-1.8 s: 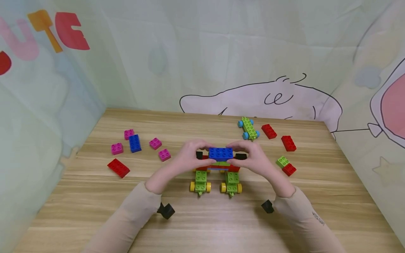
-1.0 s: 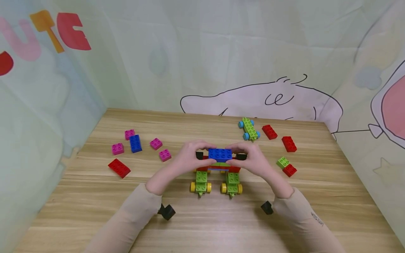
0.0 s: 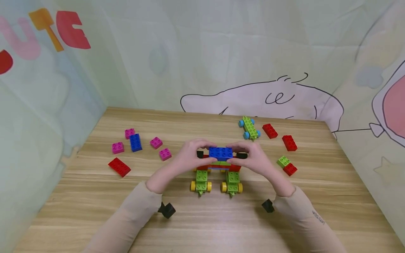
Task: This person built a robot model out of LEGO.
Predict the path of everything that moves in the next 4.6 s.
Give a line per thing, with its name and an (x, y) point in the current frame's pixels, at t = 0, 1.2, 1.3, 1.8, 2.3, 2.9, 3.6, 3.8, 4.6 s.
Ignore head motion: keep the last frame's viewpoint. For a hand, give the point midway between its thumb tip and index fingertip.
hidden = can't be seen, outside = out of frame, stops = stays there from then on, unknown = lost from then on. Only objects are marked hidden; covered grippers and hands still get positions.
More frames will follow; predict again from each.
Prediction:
left hand: (209, 153) (210, 154) (210, 154) (209, 154) (210, 154) (209, 154) (204, 152) (191, 147) (132, 129)

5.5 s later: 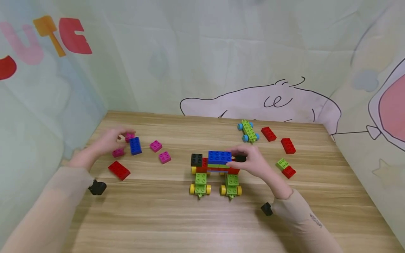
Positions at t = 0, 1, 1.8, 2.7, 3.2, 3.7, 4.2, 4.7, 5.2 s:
blue 2x4 brick: (135, 145) (135, 147) (138, 147) (138, 147) (141, 136) (167, 131) (199, 139) (215, 149) (219, 150)
left hand: (126, 138) (131, 145) (136, 148) (135, 148) (138, 137) (163, 132) (195, 137) (210, 145) (210, 147)
right hand: (218, 157) (218, 157) (219, 156) (218, 157) (218, 156) (219, 155) (219, 145) (215, 147) (219, 148)

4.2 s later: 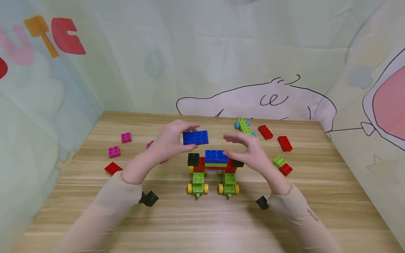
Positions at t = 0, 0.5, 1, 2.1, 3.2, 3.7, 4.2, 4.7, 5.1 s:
blue 2x4 brick: (196, 138) (212, 148) (216, 149) (217, 151) stops
left hand: (191, 137) (207, 144) (206, 146) (205, 151) (205, 152) (205, 152) (205, 152) (197, 150) (178, 147)
right hand: (216, 144) (212, 146) (216, 147) (216, 151) (216, 152) (216, 152) (216, 152) (212, 152) (209, 153)

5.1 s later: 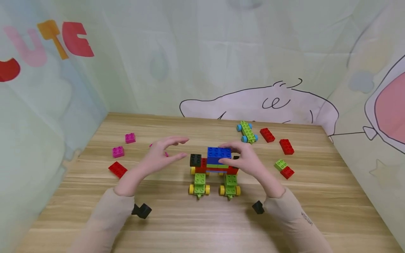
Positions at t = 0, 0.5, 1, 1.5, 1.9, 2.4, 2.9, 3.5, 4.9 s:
red 2x4 brick: (118, 169) (118, 169) (118, 169) (118, 169) (119, 170) (120, 170) (120, 171) (124, 170) (186, 142)
left hand: (181, 147) (139, 148) (117, 159) (115, 168) (116, 168) (117, 169) (118, 171) (122, 171) (181, 142)

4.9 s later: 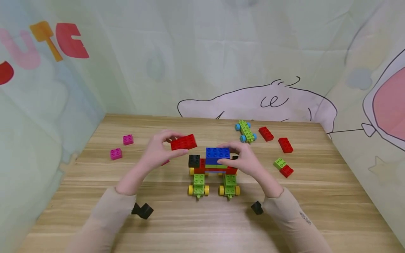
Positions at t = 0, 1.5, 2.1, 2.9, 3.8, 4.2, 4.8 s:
red 2x4 brick: (184, 143) (205, 149) stops
left hand: (179, 143) (201, 148) stops

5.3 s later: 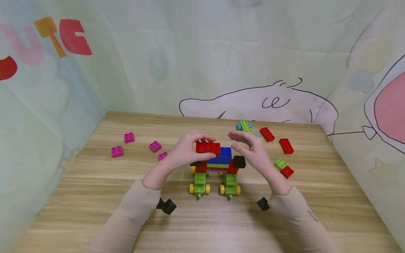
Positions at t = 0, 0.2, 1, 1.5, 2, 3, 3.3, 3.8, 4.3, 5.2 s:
red 2x4 brick: (286, 146) (286, 146) (286, 146) (286, 146) (285, 145) (286, 145) (286, 145) (286, 145) (286, 135) (245, 134)
right hand: (222, 138) (236, 135) (273, 133) (278, 139) (278, 145) (277, 147) (276, 146) (278, 146) (277, 135) (239, 134)

